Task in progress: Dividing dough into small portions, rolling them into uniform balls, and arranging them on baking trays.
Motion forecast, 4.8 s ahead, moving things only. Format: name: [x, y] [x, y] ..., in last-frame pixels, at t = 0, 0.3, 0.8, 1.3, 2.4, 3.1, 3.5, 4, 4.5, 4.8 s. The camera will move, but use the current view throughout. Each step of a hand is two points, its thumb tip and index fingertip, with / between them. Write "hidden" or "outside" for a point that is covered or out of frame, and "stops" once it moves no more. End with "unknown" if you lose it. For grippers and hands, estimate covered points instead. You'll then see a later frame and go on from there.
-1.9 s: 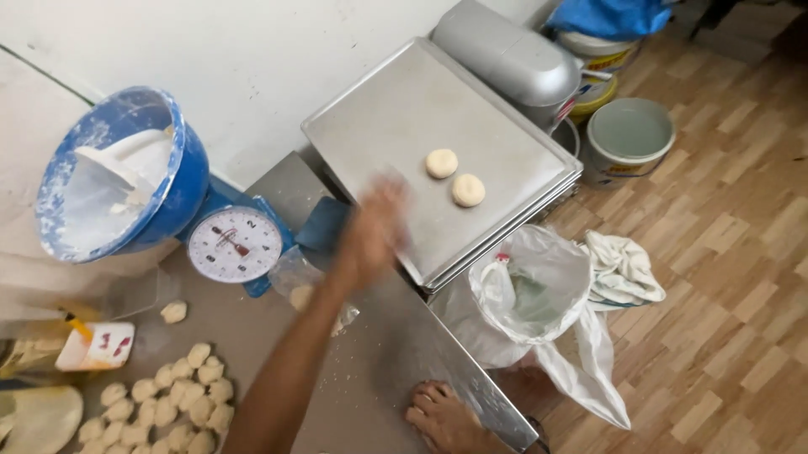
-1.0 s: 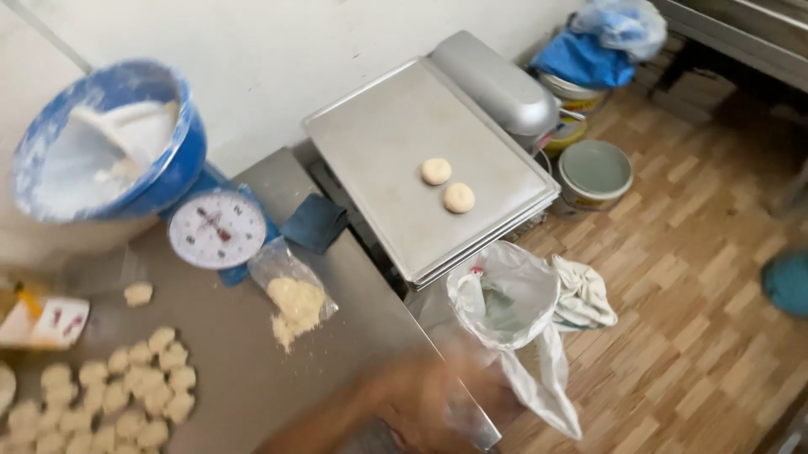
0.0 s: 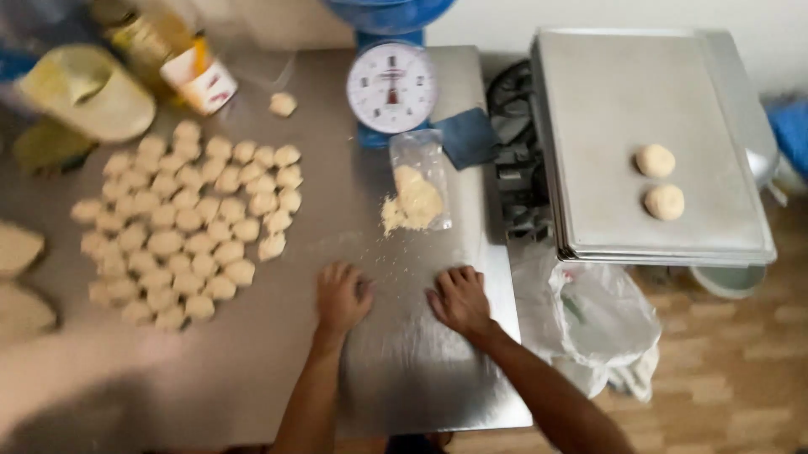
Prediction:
small round dough ball: hidden [353, 346] hidden hidden hidden hidden hidden [364, 321] [373, 292] [371, 284]
small round dough ball: hidden hidden hidden hidden hidden hidden hidden [451, 287] [445, 298] [442, 304]
left hand: [369, 288]/[359, 282] [359, 345]/[351, 332] [383, 320]/[374, 311] [383, 300]/[375, 294] [387, 308]/[381, 298] [374, 304]/[369, 296] [378, 305]/[371, 294] [373, 330]/[358, 307] [376, 302]/[367, 277] [377, 293]/[365, 268]
right hand: [430, 297]/[440, 289] [425, 377]/[422, 368] [404, 336]/[401, 329] [411, 308]/[409, 298] [417, 305]/[416, 301] [443, 284]/[446, 282] [444, 285]/[447, 277] [439, 295]/[454, 274] [386, 246]/[371, 230] [373, 293]/[361, 268]

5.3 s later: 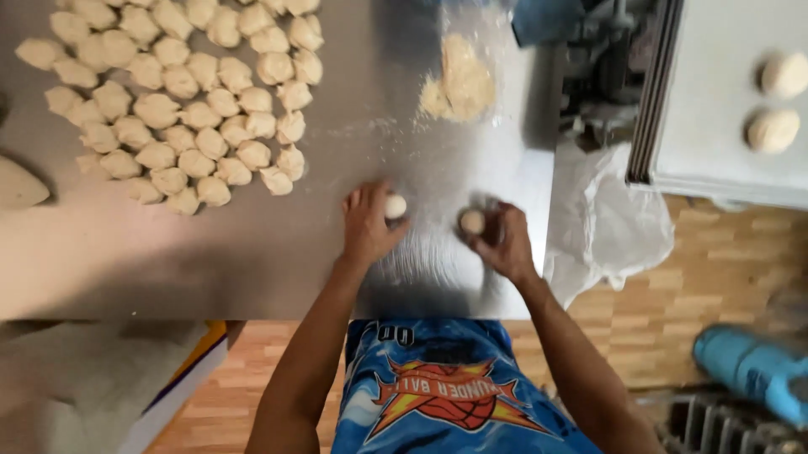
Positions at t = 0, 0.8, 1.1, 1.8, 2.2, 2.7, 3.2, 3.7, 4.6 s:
small round dough ball: [394, 206] [388, 208] [384, 204] hidden hidden [394, 214] [417, 217] outside outside
small round dough ball: [472, 222] [465, 224] [465, 224] [465, 224] [468, 225] [471, 227] [575, 261] outside outside
left hand: [406, 222]/[391, 190] [379, 196]/[371, 185] [354, 211]/[351, 203] [417, 176]/[394, 142] [419, 179]/[395, 142] [391, 194]/[383, 170] [417, 218]/[406, 210] outside outside
right hand: [464, 235]/[485, 214] [422, 128]/[424, 115] [406, 167]/[403, 165] [488, 186]/[501, 164] [445, 181]/[456, 154] [472, 224]/[474, 208] [558, 265]/[562, 239] outside outside

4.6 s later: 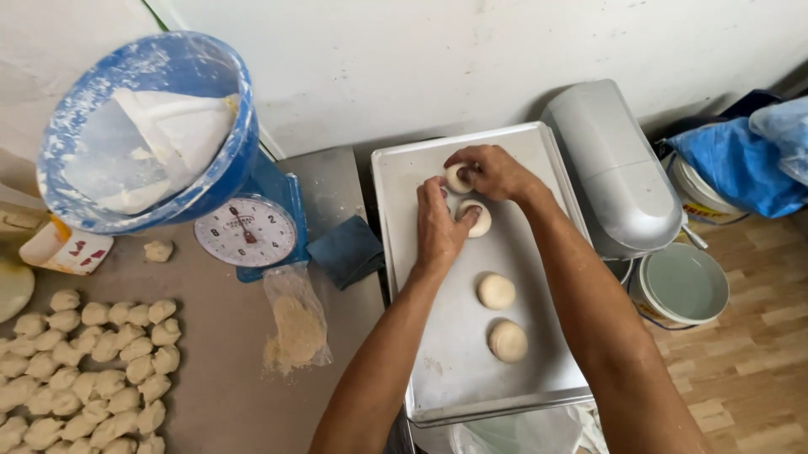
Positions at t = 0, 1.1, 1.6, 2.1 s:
small round dough ball: [473, 218] [466, 208] [454, 231] [433, 273]
small round dough ball: [460, 178] [463, 170] [444, 199] [416, 241]
left hand: [477, 212]/[444, 180] [444, 183]/[461, 154] [487, 205]/[472, 172] [269, 373]/[290, 366]
right hand: [459, 171]/[447, 163] [465, 203]/[466, 187] [552, 206]/[549, 183] [440, 441]/[427, 422]

